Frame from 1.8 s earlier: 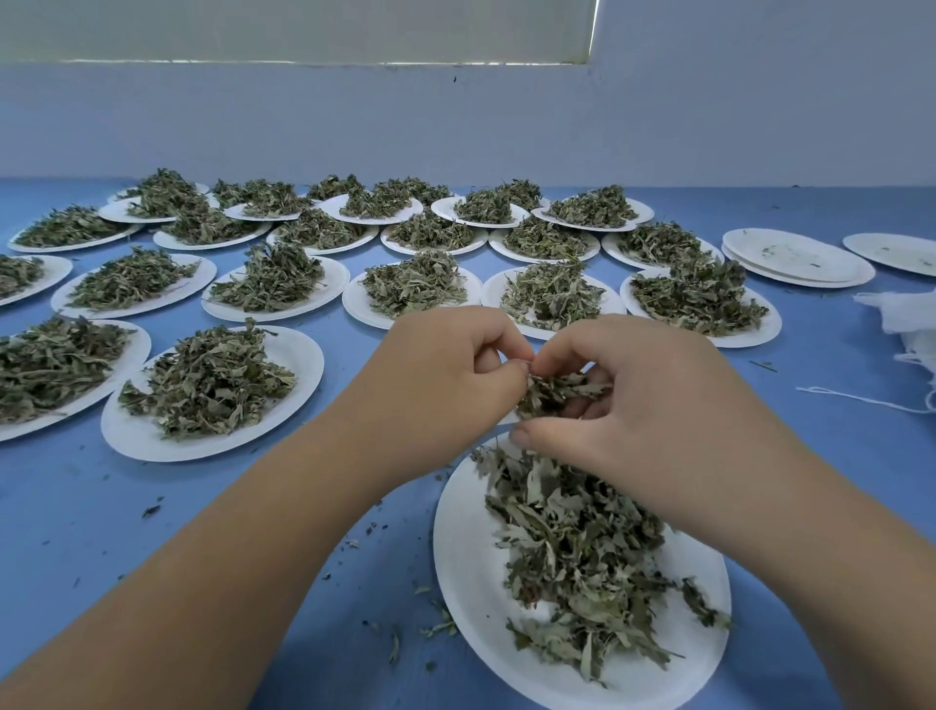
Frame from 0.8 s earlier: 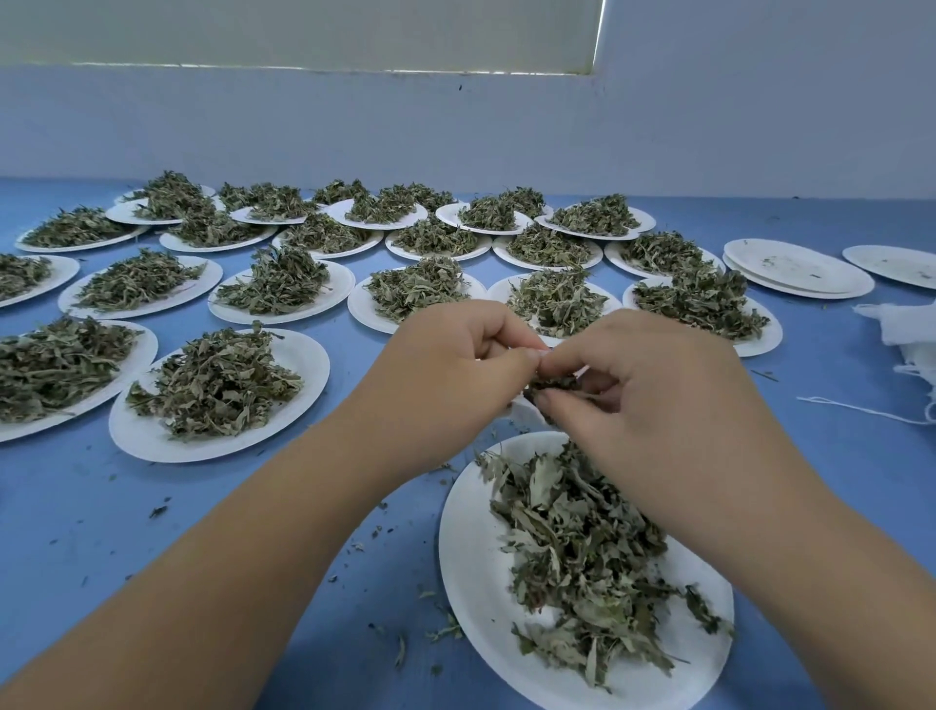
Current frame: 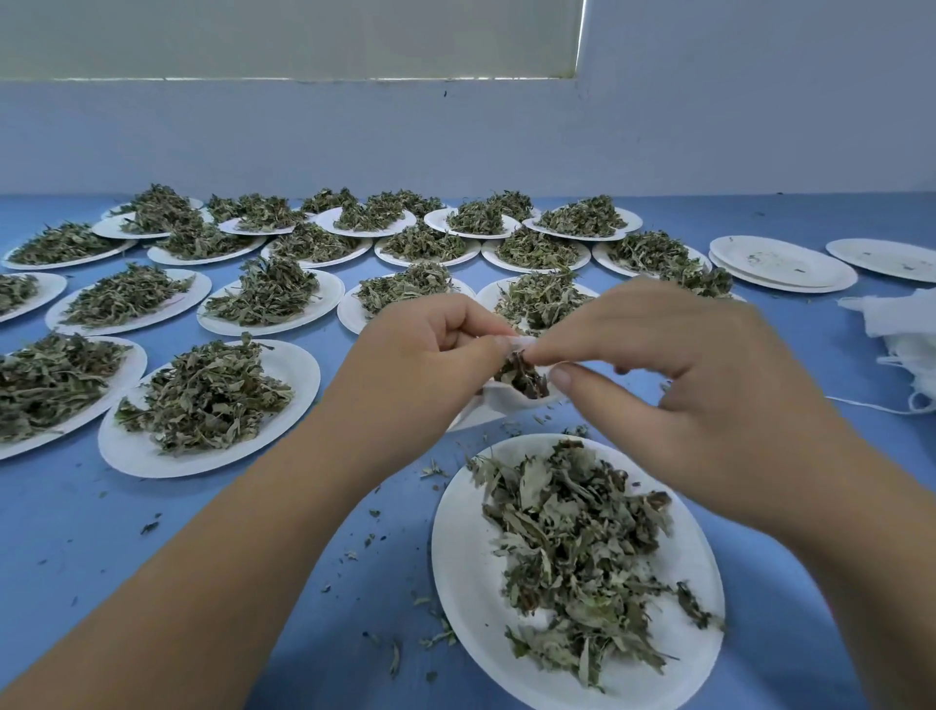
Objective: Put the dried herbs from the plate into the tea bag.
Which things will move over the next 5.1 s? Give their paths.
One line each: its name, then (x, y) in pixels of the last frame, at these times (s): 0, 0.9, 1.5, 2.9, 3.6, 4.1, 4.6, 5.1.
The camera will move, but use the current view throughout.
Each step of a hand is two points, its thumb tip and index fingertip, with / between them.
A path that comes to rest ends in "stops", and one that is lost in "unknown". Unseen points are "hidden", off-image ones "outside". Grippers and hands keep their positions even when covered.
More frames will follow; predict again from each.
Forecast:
white fabric tea bag: (502, 395) (512, 380) (493, 357) (510, 375) (521, 419) stops
leafy bunch of dried herbs: (532, 492) (532, 492) (523, 492) (577, 417) (567, 394) (570, 393) (559, 398) (557, 403)
left hand: (510, 334)/(521, 350) (497, 321)/(514, 333) (464, 319)/(482, 333) (484, 340)/(494, 354) (524, 365)/(538, 380) (534, 368)/(544, 394) (528, 361)/(548, 376) (532, 354)/(551, 373)
right hand: (559, 373)/(518, 358) (549, 397)/(527, 383) (492, 505)/(481, 463) (550, 406)/(544, 388) (536, 385)/(547, 388) (520, 403)/(549, 380) (524, 403)/(534, 387) (525, 397)/(540, 385)

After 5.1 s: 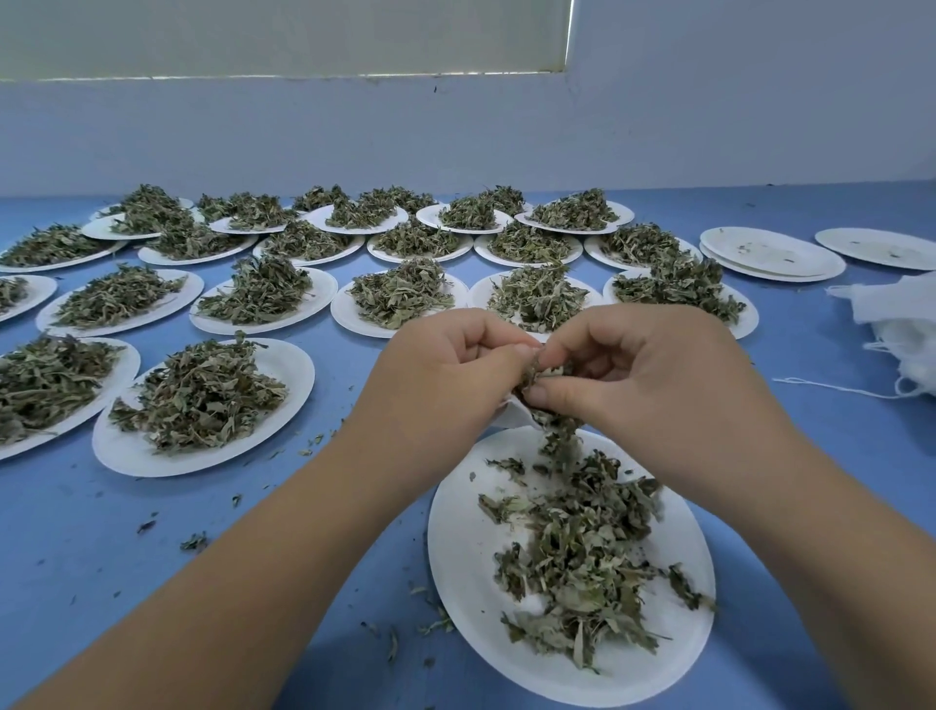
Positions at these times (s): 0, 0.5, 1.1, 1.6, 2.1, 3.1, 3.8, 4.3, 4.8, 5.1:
white fabric tea bag: (512, 410) (524, 420) (541, 407) (533, 409) (511, 375) (530, 396) (567, 396) (539, 397) (543, 405) (546, 410)
leafy bunch of dried herbs: (548, 392) (553, 399) (571, 403) (561, 397) (523, 353) (546, 364) (566, 374) (535, 362) (544, 380) hidden
left hand: (523, 345)/(543, 363) (532, 355)/(552, 374) (553, 359)/(574, 375) (533, 345)/(555, 361) (491, 306)/(511, 316) (523, 330)/(549, 341) (552, 344)/(583, 357) (523, 332)/(550, 341) (526, 333)/(553, 347) (540, 345)/(565, 354)
right hand: (517, 388)/(531, 375) (525, 387)/(557, 388) (525, 392)/(567, 372) (526, 373)/(541, 374) (548, 358)/(561, 322) (535, 395)/(546, 348) (533, 404)/(538, 378) (540, 379)/(545, 327) (533, 376)/(534, 365) (525, 378)/(555, 350)

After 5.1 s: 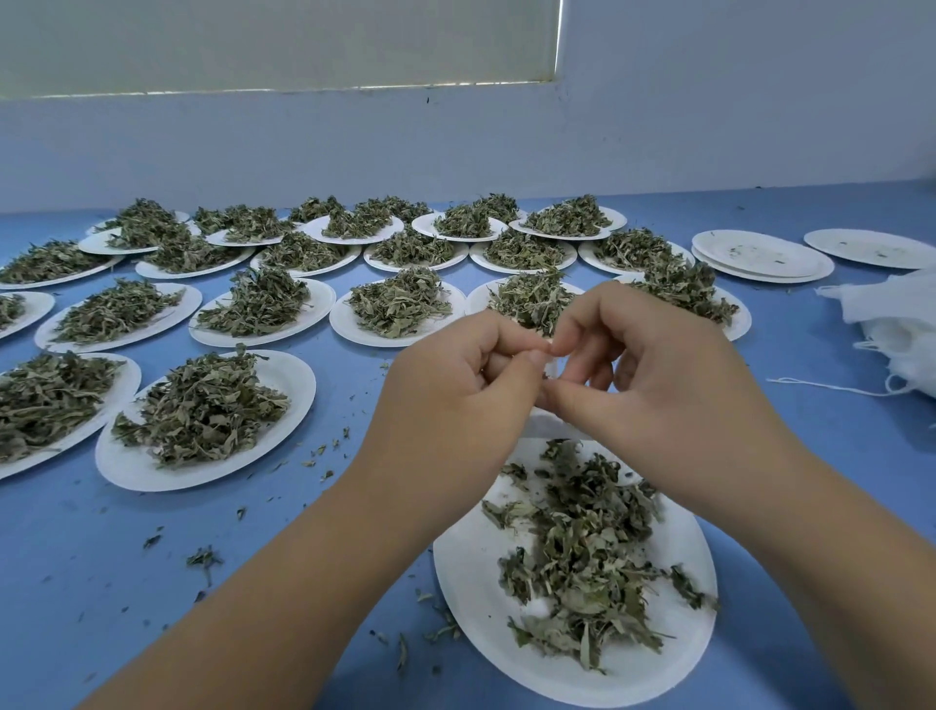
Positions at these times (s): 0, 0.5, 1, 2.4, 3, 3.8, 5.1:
white fabric tea bag: (546, 416) (573, 413) (526, 389) (503, 368) (507, 375) (509, 377) (538, 435)
bunch of dried herbs: hidden hidden (579, 571) (594, 522) (590, 501) (579, 504) (577, 401)
left hand: (538, 352)/(563, 361) (560, 372)/(586, 387) (498, 333)/(523, 340) (466, 319)/(484, 326) (471, 325)/(490, 332) (474, 324)/(491, 331) (531, 366)/(544, 373)
right hand: (524, 385)/(553, 357) (538, 394)/(560, 378) (509, 367)/(531, 367) (560, 547)/(537, 515) (567, 517)/(544, 485) (549, 522)/(507, 498) (562, 436)/(580, 389)

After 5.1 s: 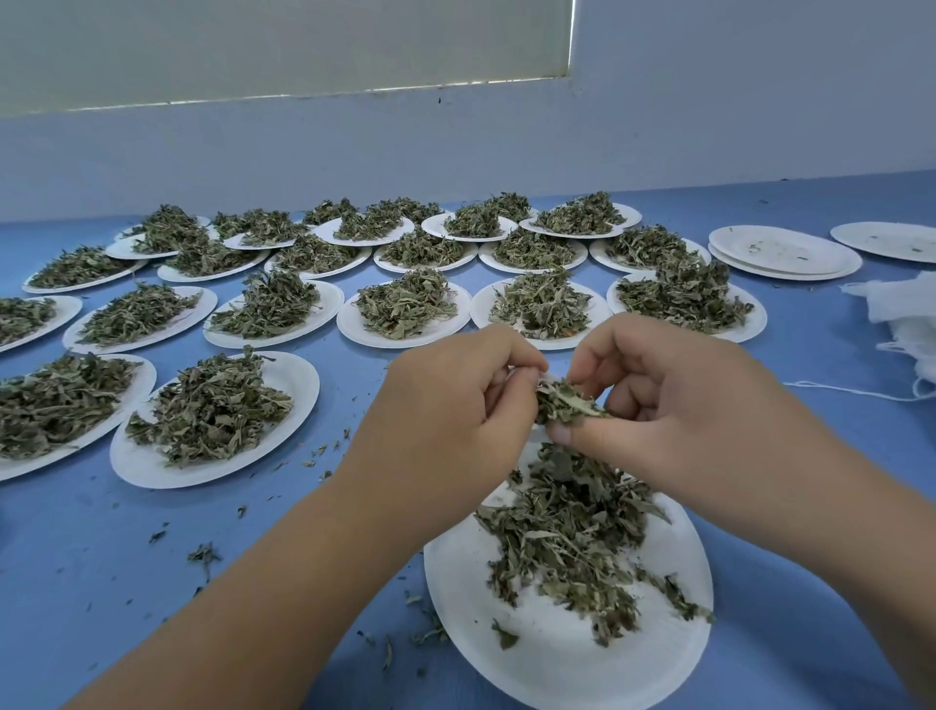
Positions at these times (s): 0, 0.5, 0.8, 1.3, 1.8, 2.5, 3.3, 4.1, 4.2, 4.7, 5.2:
white fabric tea bag: (529, 439) (529, 444) (531, 440) (535, 444) (516, 410) (535, 434) (539, 430) (560, 406) (566, 417) (526, 391) (506, 371)
bunch of dried herbs: (565, 405) (567, 405) (569, 414) (568, 418) (569, 419) (571, 400) (549, 405) (551, 388) (547, 386) (523, 379) (500, 359)
left hand: (522, 369)/(537, 376) (527, 373)/(542, 383) (533, 368)/(558, 381) (533, 375)/(559, 388) (512, 347)/(537, 360) (533, 370)/(562, 383) (529, 367)/(559, 378) (536, 359)/(572, 372) (550, 369)/(583, 381) (494, 328)/(520, 338) (467, 312)/(496, 319)
right hand: (549, 441)/(570, 393) (547, 410)/(550, 385) (548, 421)/(549, 415) (535, 426)/(555, 423) (541, 487)/(503, 394) (542, 426)/(552, 383) (541, 416)/(533, 398) (529, 399)/(528, 375) (527, 396)/(535, 381) (573, 405)/(565, 376) (572, 503)/(556, 433)

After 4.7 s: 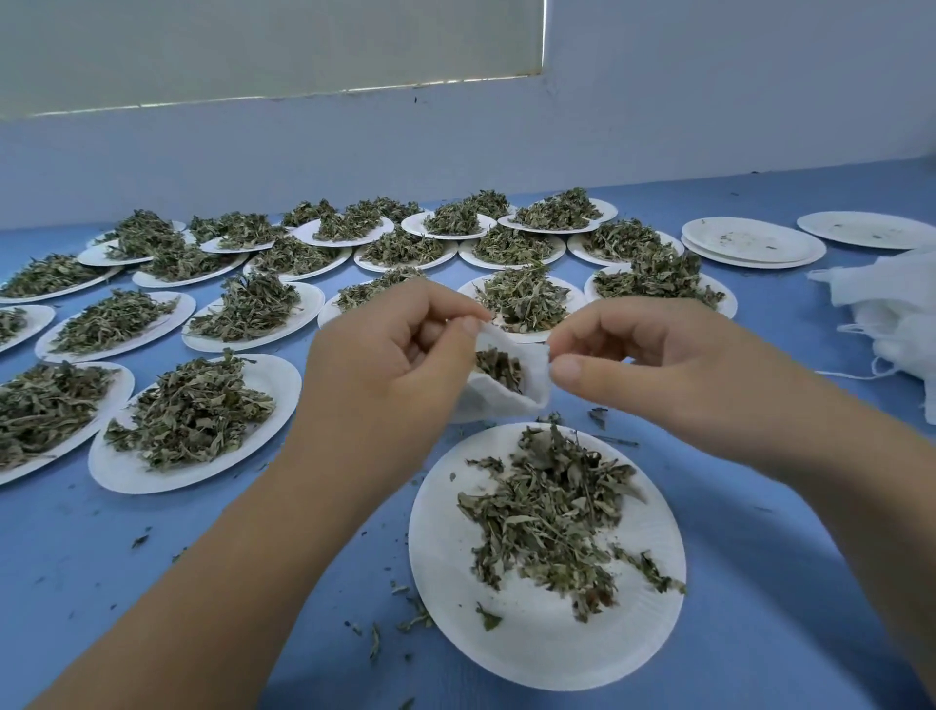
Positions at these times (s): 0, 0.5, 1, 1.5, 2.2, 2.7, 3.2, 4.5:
white fabric tea bag: (502, 381) (482, 362) (488, 366) (485, 368) (503, 389) (526, 403) (526, 422) (522, 432)
bunch of dried herbs: (499, 369) (476, 351) (481, 356) (476, 356) (491, 380) hidden hidden hidden
bunch of dried herbs: (573, 471) (573, 471) (570, 468) (565, 470) (589, 423) (572, 432) (553, 425) (544, 430)
left hand: (469, 321)/(494, 329) (442, 306)/(470, 312) (452, 315)/(475, 322) (448, 313)/(468, 318) (476, 340)/(488, 347) (513, 378)/(525, 386) (520, 384)/(538, 393) (511, 377)/(533, 393)
right hand: (546, 391)/(539, 365) (550, 487)/(534, 422) (525, 492)/(541, 474) (532, 471)/(534, 477) (567, 417)/(546, 414) (535, 425)/(543, 426) (522, 432)/(519, 407) (519, 407)/(516, 406)

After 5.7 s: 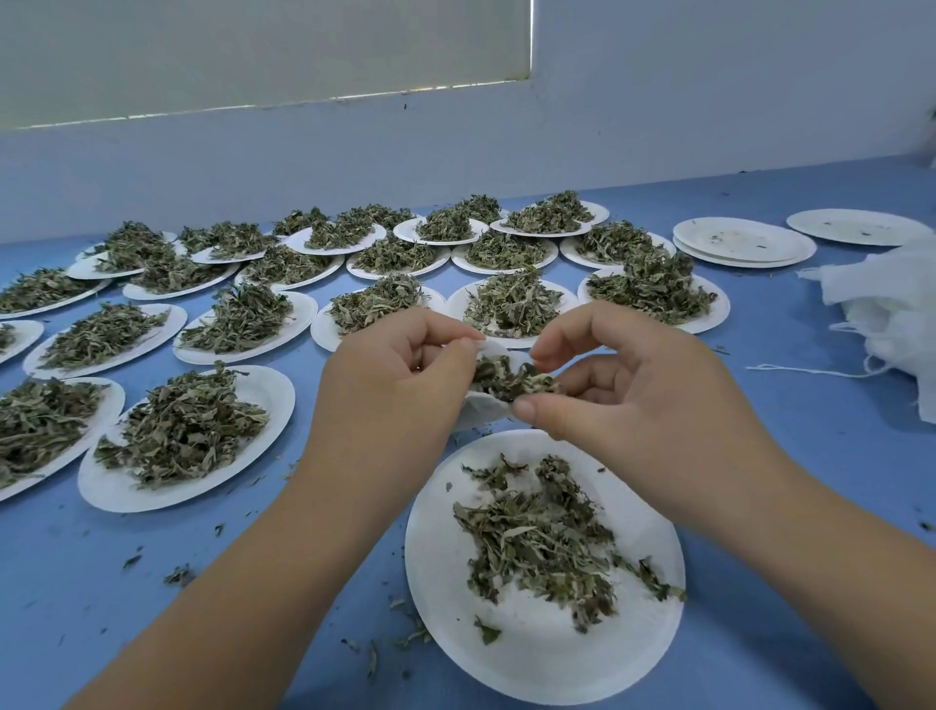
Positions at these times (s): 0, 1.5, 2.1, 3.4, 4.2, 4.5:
white fabric tea bag: (487, 392) (501, 406) (510, 405) (472, 382) (457, 369) (447, 361)
clump of dried herbs: (532, 542) (532, 542) (532, 542) (532, 542) (520, 548) (510, 549)
left hand: (463, 338)/(486, 347) (482, 348)/(510, 359) (484, 352)/(512, 361) (450, 323)/(473, 330) (419, 309)/(446, 318) (410, 303)/(436, 310)
right hand: (505, 410)/(530, 360) (518, 386)/(499, 375) (513, 391)/(533, 372) (443, 359)/(439, 357) (510, 590)/(433, 517) (499, 574)/(461, 554)

